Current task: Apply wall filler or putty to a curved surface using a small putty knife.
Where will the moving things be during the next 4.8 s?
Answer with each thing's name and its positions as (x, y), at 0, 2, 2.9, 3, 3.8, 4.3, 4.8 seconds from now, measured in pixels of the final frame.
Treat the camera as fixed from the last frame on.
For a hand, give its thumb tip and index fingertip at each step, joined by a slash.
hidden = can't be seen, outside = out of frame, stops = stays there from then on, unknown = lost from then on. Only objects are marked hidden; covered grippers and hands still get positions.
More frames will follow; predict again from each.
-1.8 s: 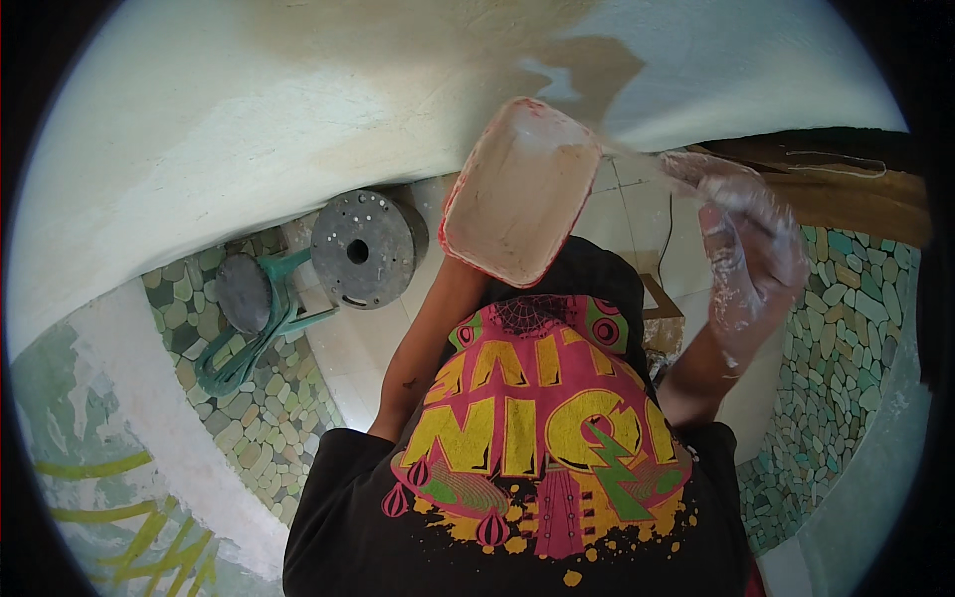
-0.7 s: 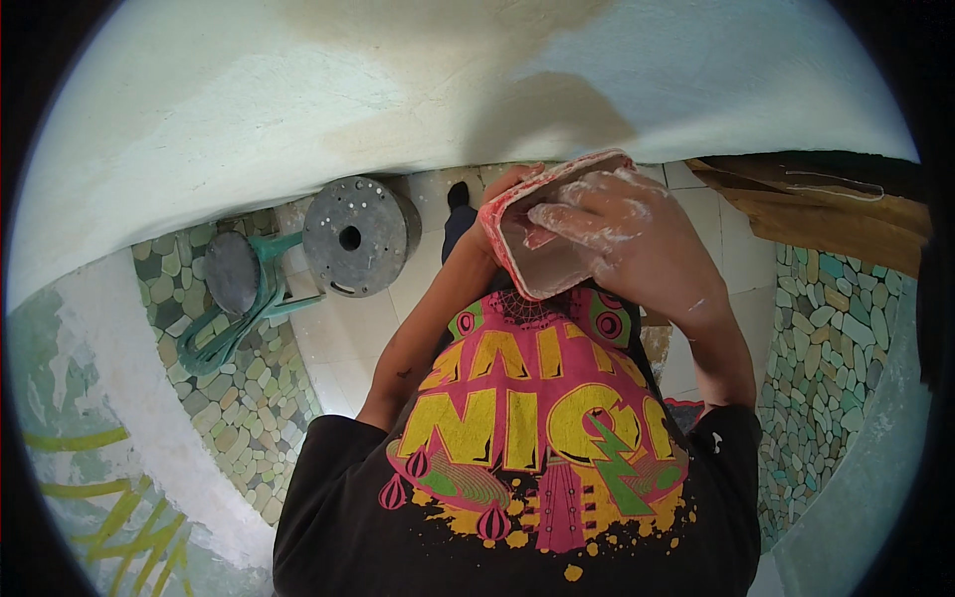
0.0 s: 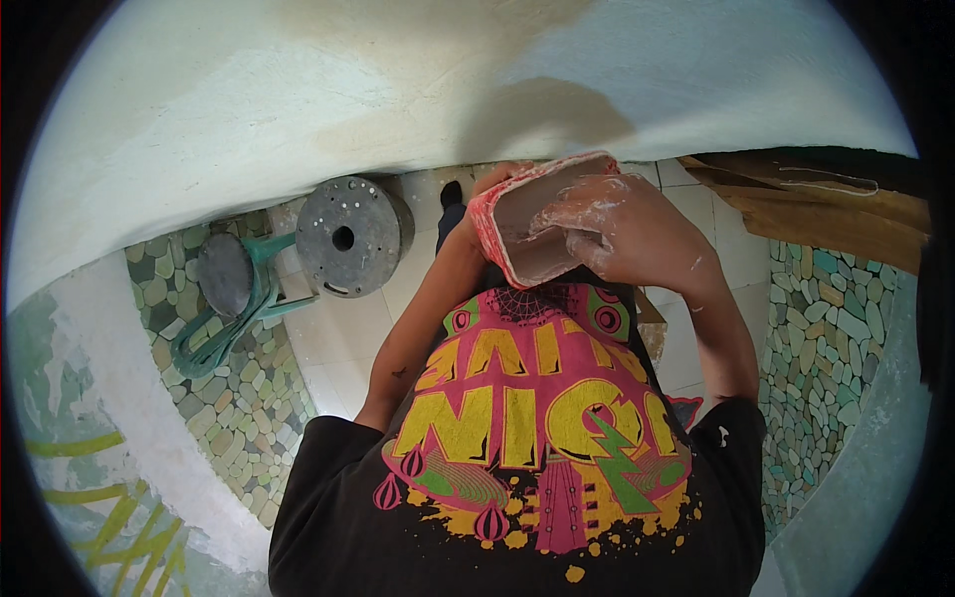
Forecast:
red plastic putty tub: (534, 218) (482, 207) (505, 201) (508, 199) (516, 188) (516, 191) (518, 196)
red putty knife: (549, 227) (603, 141) hidden hidden hidden hidden hidden
left hand: (516, 169)/(541, 170) (493, 176)/(515, 151) (496, 163)/(530, 150) (498, 164)/(532, 151) (498, 150)/(543, 137) (503, 151)/(543, 140) (499, 158)/(542, 144)
right hand: (576, 234)/(545, 221) (640, 149)/(638, 108) unknown

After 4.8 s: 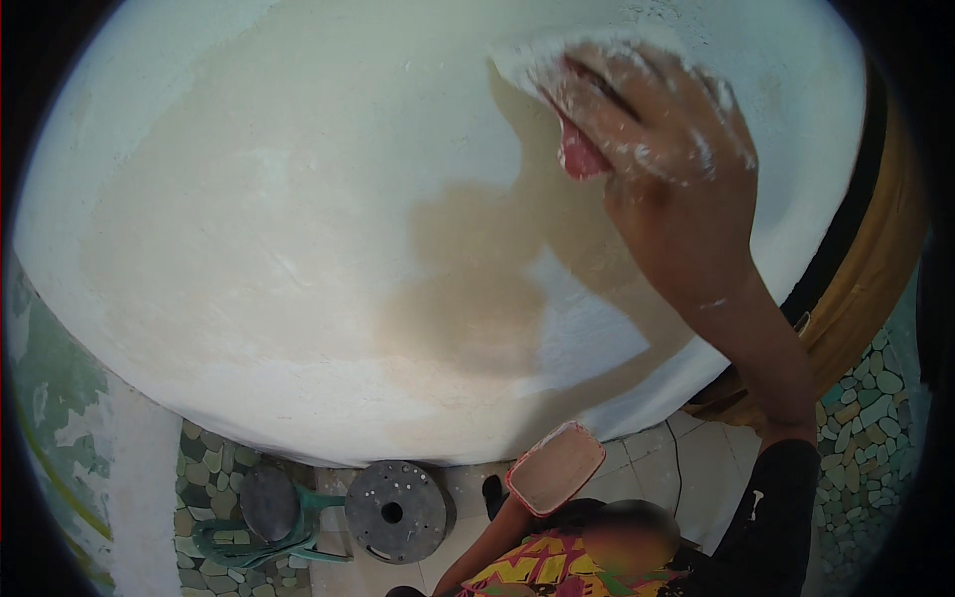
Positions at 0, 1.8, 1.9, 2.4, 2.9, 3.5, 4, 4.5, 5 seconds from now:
red plastic putty tub: (557, 469) (486, 469) (483, 472) (478, 477) (482, 470) (482, 467) (484, 463) (497, 458) (498, 455)
red putty knife: (564, 90) (510, 131) (507, 70) (484, 98) (458, 107) (615, 15) (621, 88) (655, 96) (634, 82)
left hand: (542, 443)/(570, 429) (466, 448)/(500, 435) (462, 448)/(496, 435) (458, 453)/(490, 442) (466, 444)/(497, 434) (472, 441)/(499, 434) (469, 432)/(502, 431) (482, 429)/(518, 431) (493, 427)/(521, 425)
right hand: (615, 138)/(566, 83) (531, 162)/(495, 122) (530, 129)/(492, 80) (515, 135)/(482, 95) (487, 141)/(450, 95) (628, 50)/(587, 4) (655, 100)/(622, 61) (669, 118)/(649, 66) (678, 91)/(637, 40)

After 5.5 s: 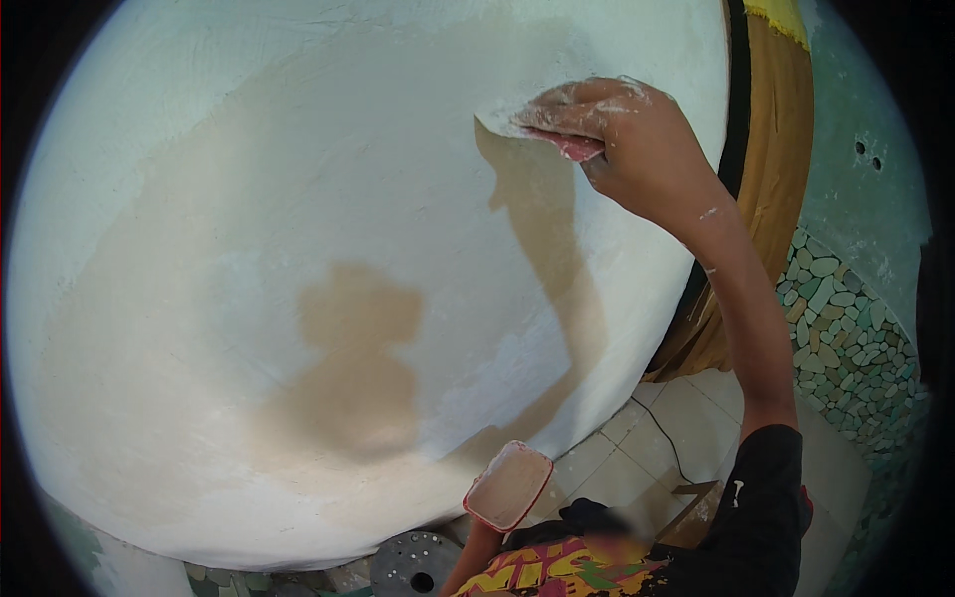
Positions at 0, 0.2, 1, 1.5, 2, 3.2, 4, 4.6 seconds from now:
red plastic putty tub: (509, 485) (512, 484) (503, 485) (502, 488) (506, 488) (509, 497) (506, 501) (505, 505)
red putty knife: (540, 130) (561, 59) (543, 124) (557, 165) (536, 153) (525, 102) (528, 129) (546, 160)
left hand: (491, 466)/(516, 451) (490, 463)/(515, 452) (483, 468)/(508, 457) (480, 470)/(508, 458) (487, 470)/(516, 462) (492, 479)/(518, 469) (487, 483)/(512, 471) (478, 487)/(509, 473)
right hand: (582, 122)/(535, 105) (608, 83)/(561, 56) (569, 146)/(544, 116) (578, 173)/(549, 145) (561, 187)/(528, 143) (529, 137)/(527, 104) (536, 164)/(506, 142) (538, 201)/(526, 158)

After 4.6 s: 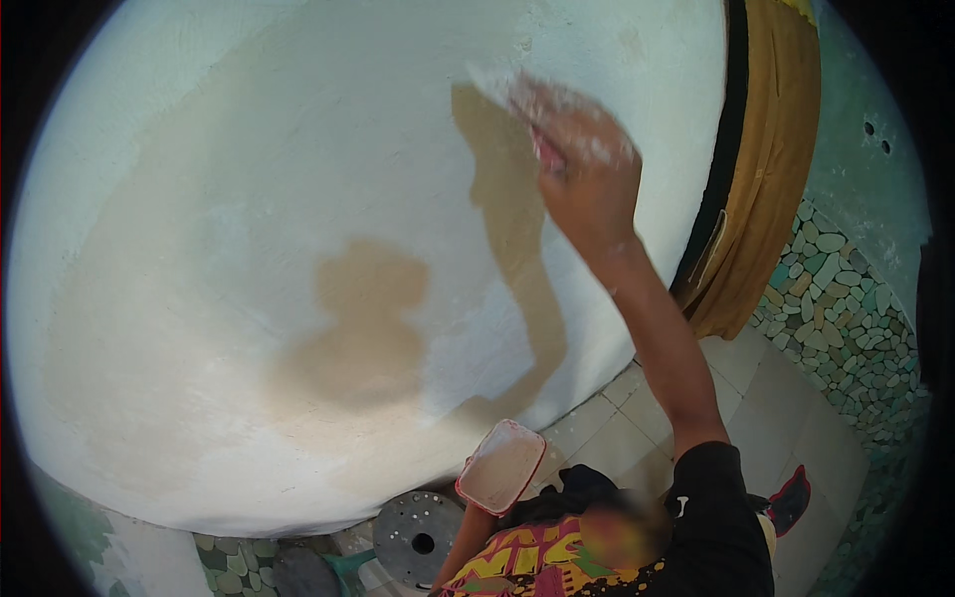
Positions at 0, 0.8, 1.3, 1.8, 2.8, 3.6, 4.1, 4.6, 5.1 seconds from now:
red plastic putty tub: (500, 467) (520, 465) (519, 472) (522, 477) (512, 469) (517, 471) (497, 464) (486, 449) (500, 445)
red putty knife: (522, 112) (532, 450) (514, 479) (526, 484) (509, 467) (518, 461) (549, 399) (569, 156) (534, 140)
left hand: (473, 448)/(504, 434) (486, 433)/(520, 422) (491, 438)/(520, 437) (497, 441)/(523, 441) (490, 435)/(515, 436) (489, 439)/(517, 439) (469, 444)/(502, 427) (459, 434)/(488, 417) (471, 424)/(504, 406)
right hand: (516, 153)/(501, 110) (558, 451)/(531, 448) (535, 476)/(513, 473) (549, 478)/(528, 480) (522, 469)/(504, 468) (539, 459)/(515, 456) (567, 392)/(552, 377) (584, 169)/(570, 133) (543, 168)/(520, 129)

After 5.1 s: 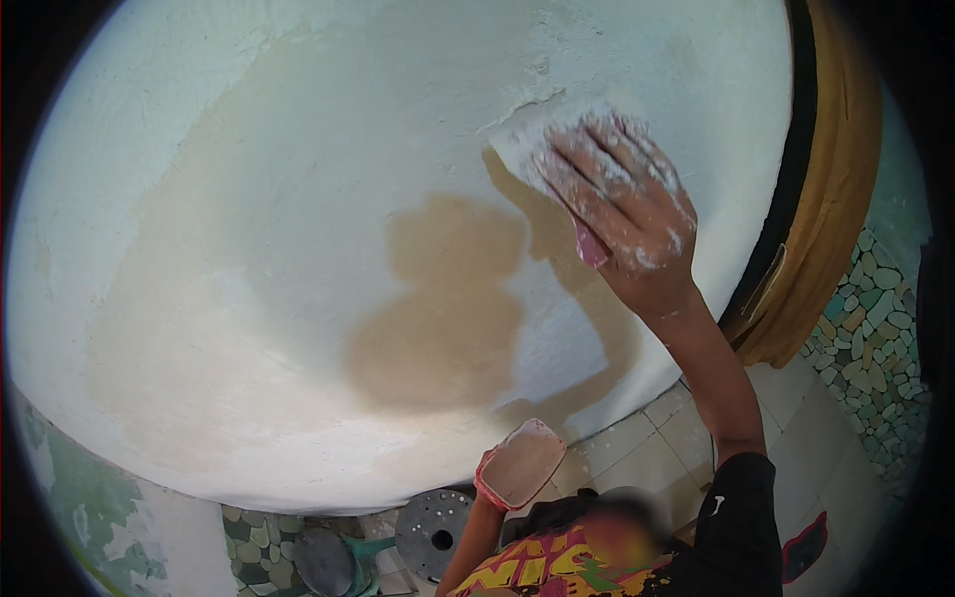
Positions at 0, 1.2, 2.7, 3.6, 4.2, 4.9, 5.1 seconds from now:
red plastic putty tub: (522, 464) (547, 455) (562, 458) (563, 462) (565, 465) (570, 459) (575, 465)
red putty knife: (564, 172) (477, 166) (475, 138) (480, 153) (499, 169) (517, 151) (473, 80)
left hand: (497, 440)/(533, 426) (526, 429)/(561, 417) (541, 436)/(572, 425) (542, 443)/(577, 432) (541, 444)/(571, 434) (541, 436)/(565, 436) (546, 438)/(579, 431)
right hand: (576, 203)/(547, 160) (487, 215)/(461, 189) (491, 196)/(461, 168) (505, 202)/(472, 178) (531, 211)/(489, 183) (547, 174)/(515, 144) (516, 108)/(482, 76)

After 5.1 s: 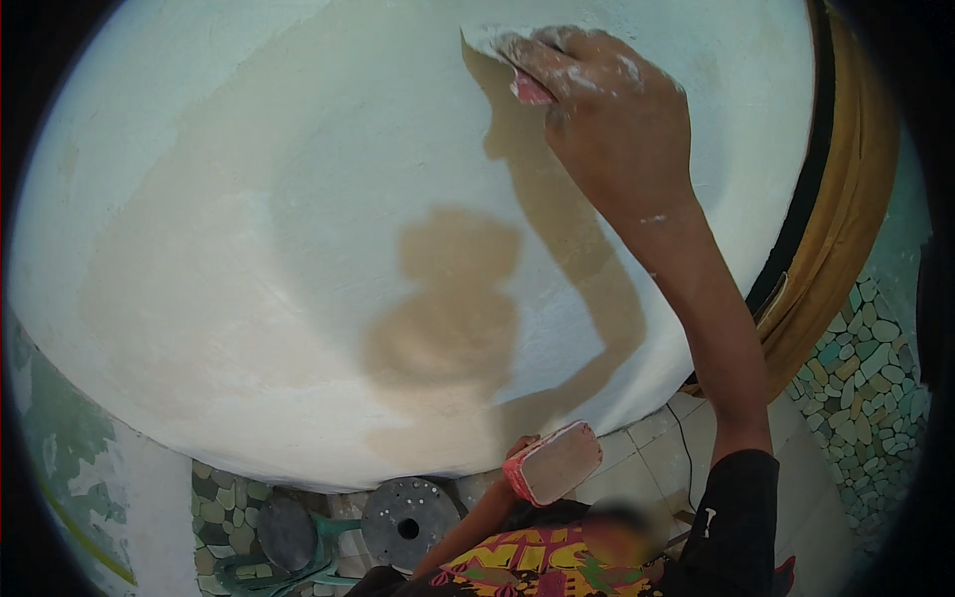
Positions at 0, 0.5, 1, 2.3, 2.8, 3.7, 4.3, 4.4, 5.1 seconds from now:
red putty knife: (515, 60) (548, 111) (578, 130) (596, 159) (561, 156) (500, 112) (586, 150) (589, 194) (607, 164)
left hand: (529, 433)/(564, 431) (526, 435)/(555, 436) (535, 439)/(561, 437) (528, 437)/(554, 439) (534, 437)/(570, 429) (530, 440)/(559, 438) (523, 445)/(550, 448) (524, 445)/(551, 447) unknown
right hand: (549, 91)/(523, 57) (567, 152)/(549, 110) (576, 168)/(563, 125) (601, 189)/(585, 144) (579, 174)/(553, 139) (525, 138)/(502, 104) (590, 181)/(580, 146) (598, 224)/(582, 188) (604, 193)/(593, 155)

